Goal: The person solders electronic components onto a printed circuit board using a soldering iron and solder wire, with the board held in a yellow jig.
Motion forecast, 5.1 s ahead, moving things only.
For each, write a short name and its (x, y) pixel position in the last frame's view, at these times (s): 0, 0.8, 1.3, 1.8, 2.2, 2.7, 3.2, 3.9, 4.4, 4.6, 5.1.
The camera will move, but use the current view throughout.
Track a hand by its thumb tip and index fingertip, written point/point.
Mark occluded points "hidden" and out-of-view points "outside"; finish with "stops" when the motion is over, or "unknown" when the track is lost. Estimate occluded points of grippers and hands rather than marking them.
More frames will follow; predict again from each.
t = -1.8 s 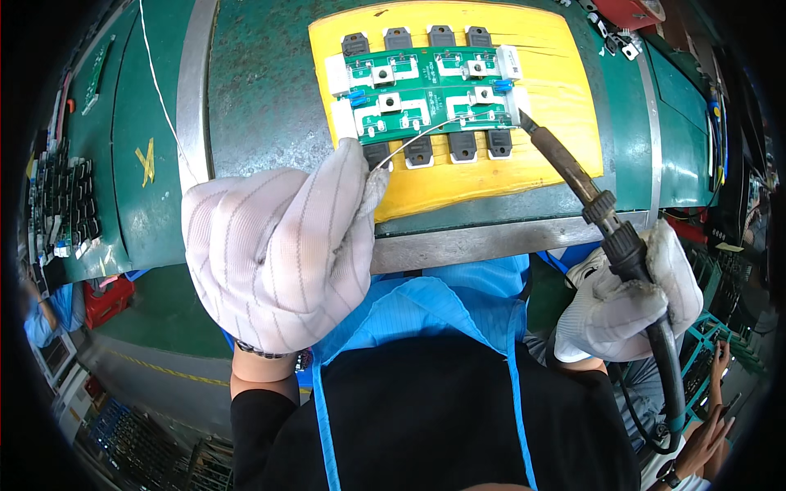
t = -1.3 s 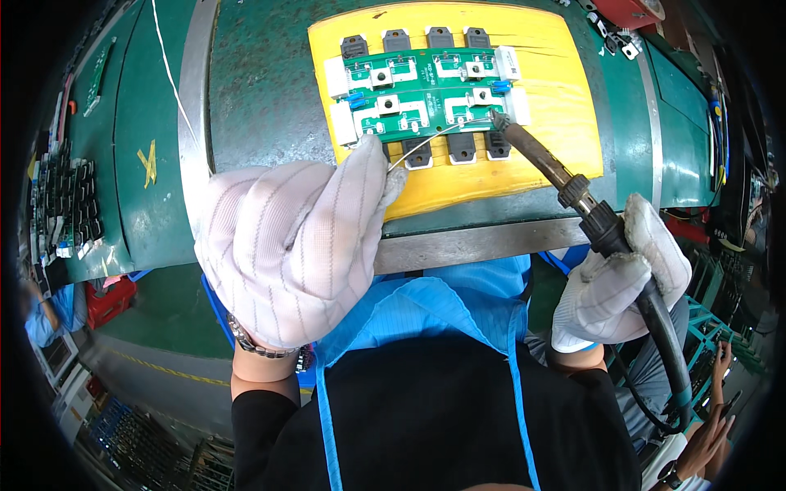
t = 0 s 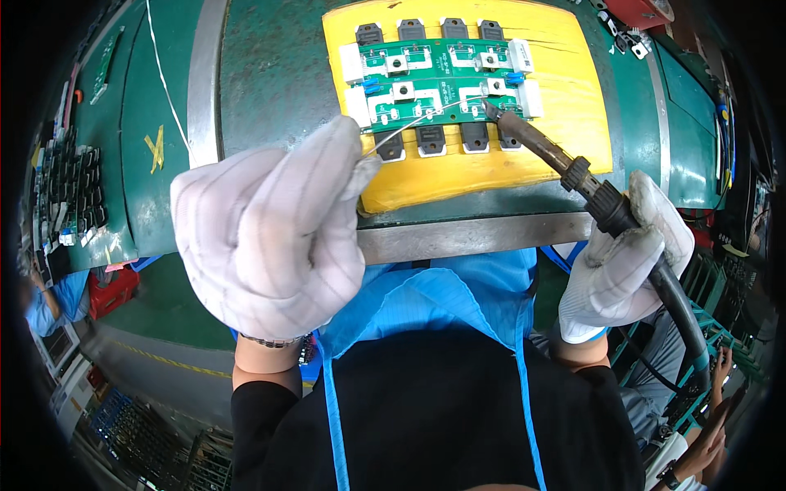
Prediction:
soldering iron: (608, 206) (601, 209) (597, 210) (598, 209) (615, 213) (586, 206) (587, 207) (594, 209) (579, 207) stops
solder wire: (165, 83) (180, 83) (174, 93) (162, 101) (158, 105) (171, 103) (163, 104) (178, 101) (179, 102) (183, 102) (193, 97)
left hand: (346, 166)/(354, 137) (353, 172)/(379, 137) (347, 166)/(377, 134) (341, 167)/(339, 139) (304, 175)/(301, 147) (326, 170)/(342, 134) (297, 158)/(301, 124) (306, 165)/(310, 139) (324, 168)/(321, 142) (329, 169)/(324, 143) (334, 171)/(340, 144)
right hand: (639, 237)/(620, 189) (619, 244)/(613, 196) (615, 247)/(606, 191) (615, 245)/(612, 194) (667, 259)/(640, 183) (605, 237)/(598, 187) (605, 236)/(597, 190) (625, 249)/(616, 190) (592, 241)/(588, 183) (598, 238)/(592, 185) (597, 248)/(583, 181)

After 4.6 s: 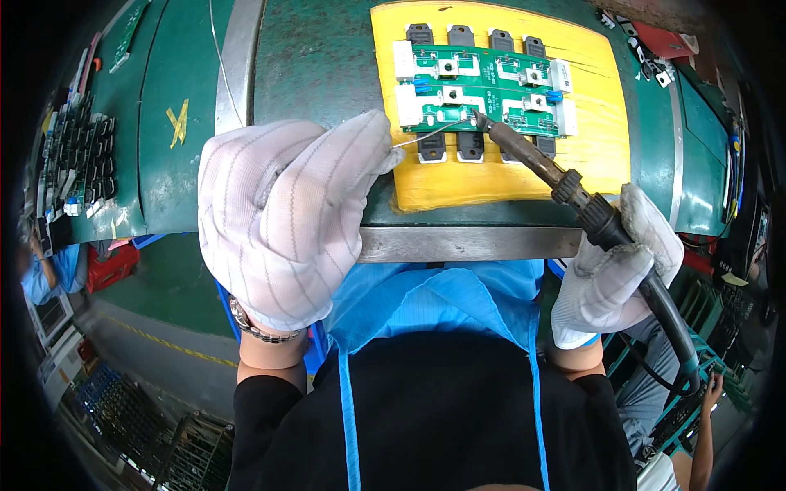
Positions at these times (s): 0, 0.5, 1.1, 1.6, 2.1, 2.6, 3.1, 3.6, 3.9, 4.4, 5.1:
soldering iron: (599, 221) (598, 221) (594, 221) (594, 220) (585, 224) (577, 214) (588, 223) (571, 209) (585, 225) (560, 212) (666, 250)
solder wire: (224, 71) (236, 67) (209, 74) (198, 69) (206, 75) (223, 73) (203, 89) (230, 75) (200, 103) (228, 85) (153, 52)
left hand: (365, 159)/(368, 132) (372, 162)/(385, 136) (341, 149)/(376, 122) (363, 150)/(393, 123) (336, 161)/(350, 124) (351, 166)/(371, 125) (351, 170)/(374, 140) (352, 161)/(390, 135) (360, 178)/(395, 154) (362, 198)/(393, 130) (329, 156)/(343, 139)
right hand: (616, 251)/(612, 202) (615, 261)/(603, 198) (612, 260)/(597, 198) (612, 258)/(602, 192) (605, 289)/(590, 194) (586, 275)/(581, 184) (611, 295)/(593, 191) (586, 267)/(585, 175) (598, 286)/(590, 194) (553, 285)/(558, 187) (690, 310)/(669, 235)

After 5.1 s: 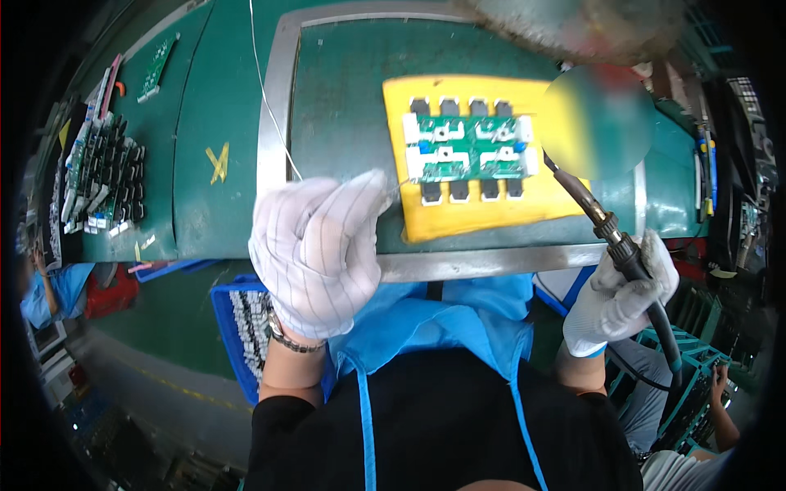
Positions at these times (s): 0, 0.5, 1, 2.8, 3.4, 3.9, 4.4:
soldering iron: (621, 249) (648, 218) (652, 203) (708, 173) stops
solder wire: (267, 108) (288, 125) hidden hidden (245, 73) stops
green circuit board with eight transistors: (469, 147) (469, 147) (469, 147) (469, 147) (469, 147) (477, 152) (536, 174)
left hand: (358, 201)/(374, 188) (371, 212)/(369, 200) (386, 216)/(387, 198) (295, 172)/(297, 152) (335, 192)/(324, 127) (417, 183)/(378, 103) (471, 210)/(423, 125)
right hand: (652, 292)/(630, 240) (644, 212)/(617, 188) (650, 201)/(626, 183) (678, 131)/(671, 123) (598, 177)/(604, 141) (531, 182)/(556, 134) (575, 227)/(556, 191)

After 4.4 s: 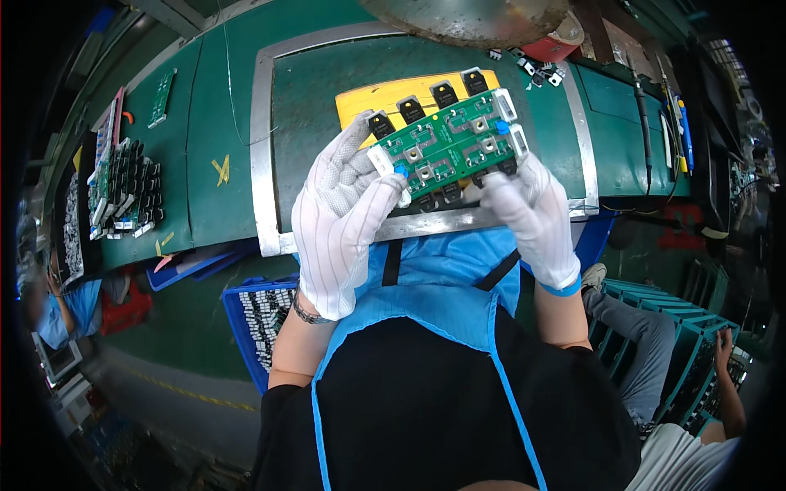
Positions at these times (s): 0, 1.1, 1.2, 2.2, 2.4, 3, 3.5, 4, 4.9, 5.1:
green circuit board with eight transistors: (447, 144) (502, 208) (503, 211) (479, 158) (468, 153) (465, 150) (459, 143) (460, 140) (85, 192) (102, 183)
left hand: (389, 176)/(358, 123) (424, 222)/(440, 173) (424, 223)/(432, 171) (421, 203)/(402, 169) (414, 204)/(413, 181) (408, 176)/(413, 166) (399, 167)/(409, 159) (406, 175)/(407, 160) (79, 237)/(85, 224) (82, 216)/(103, 217)
right hand: (492, 181)/(482, 157) (522, 185)/(539, 142) (528, 187)/(546, 143) (515, 177)/(538, 131) (508, 176)/(526, 131) (512, 169)/(522, 130) (559, 129)/(525, 120) (565, 136)/(531, 126) (555, 135)/(529, 125) (553, 136)/(529, 124)

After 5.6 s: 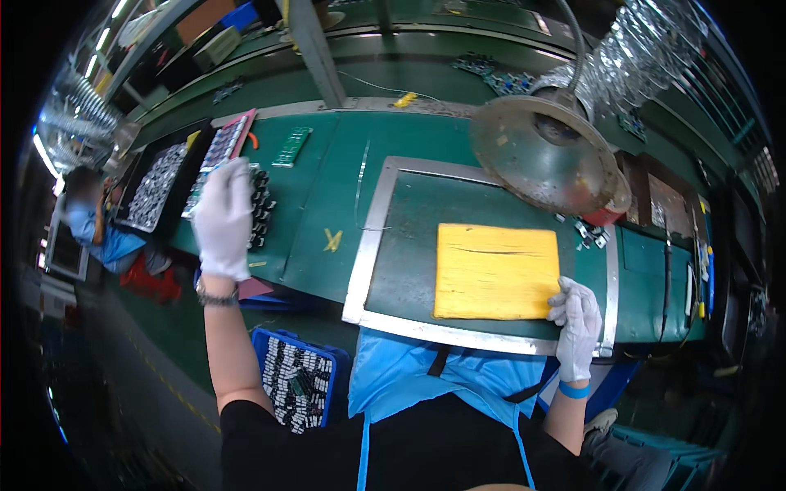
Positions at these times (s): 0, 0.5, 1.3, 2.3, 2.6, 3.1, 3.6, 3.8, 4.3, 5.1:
yellow pad jig: (497, 271) (496, 269) (481, 268) (474, 195) (476, 190) (480, 169) (487, 175) (466, 197) stops
bare green circuit board: (292, 146) (287, 139) (425, 218) (500, 278) stops
black power transistor: hidden hidden hidden hidden hidden hidden hidden hidden (565, 266) (576, 296)
left hand: (241, 170)/(241, 168) (287, 147)/(280, 146) (420, 254)/(412, 228) (509, 311)/(490, 269) (443, 223)/(405, 168) (431, 184)/(407, 145) (439, 181)/(411, 140) (428, 172)/(398, 140) (397, 168)/(383, 144) (520, 249)/(527, 229)
right hand: (575, 291)/(563, 282) (556, 288)/(557, 274) (532, 270)/(578, 241) (563, 230)/(582, 204) (549, 217)/(570, 201) (543, 217)/(557, 207) (571, 236)/(579, 214) (571, 218)/(576, 208) (594, 262)/(589, 247) (572, 306)/(577, 286)

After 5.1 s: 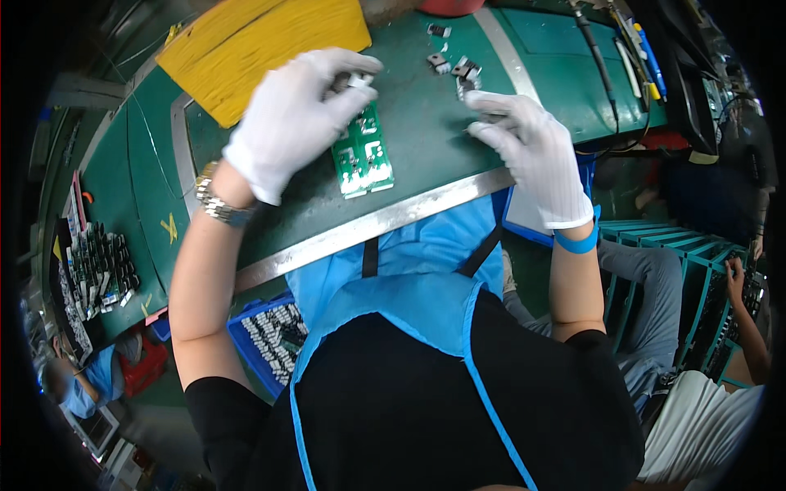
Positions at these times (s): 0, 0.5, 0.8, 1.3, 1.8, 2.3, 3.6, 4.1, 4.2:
black power transistor: (357, 81) (327, 109) (327, 110) (312, 107) (295, 104) (321, 107) (318, 125) hidden hidden
black power transistor: (481, 115) (442, 133) (424, 116) (409, 105) (390, 99) (388, 102) (382, 106) hidden hidden
left hand: (365, 91)/(366, 63) (316, 119)/(319, 97) (325, 120)/(324, 87) (314, 112)/(325, 68) (325, 108)/(318, 90) (328, 111)/(333, 93) (299, 98)/(301, 66) (424, 69)/(423, 58) (427, 53)/(426, 42)
right hand: (481, 131)/(475, 103) (461, 135)/(464, 101) (442, 126)/(428, 96) (422, 120)/(411, 89) (404, 109)/(391, 87) (406, 111)/(389, 90) (502, 52)/(493, 33) (469, 72)/(462, 62) (484, 75)/(478, 65)

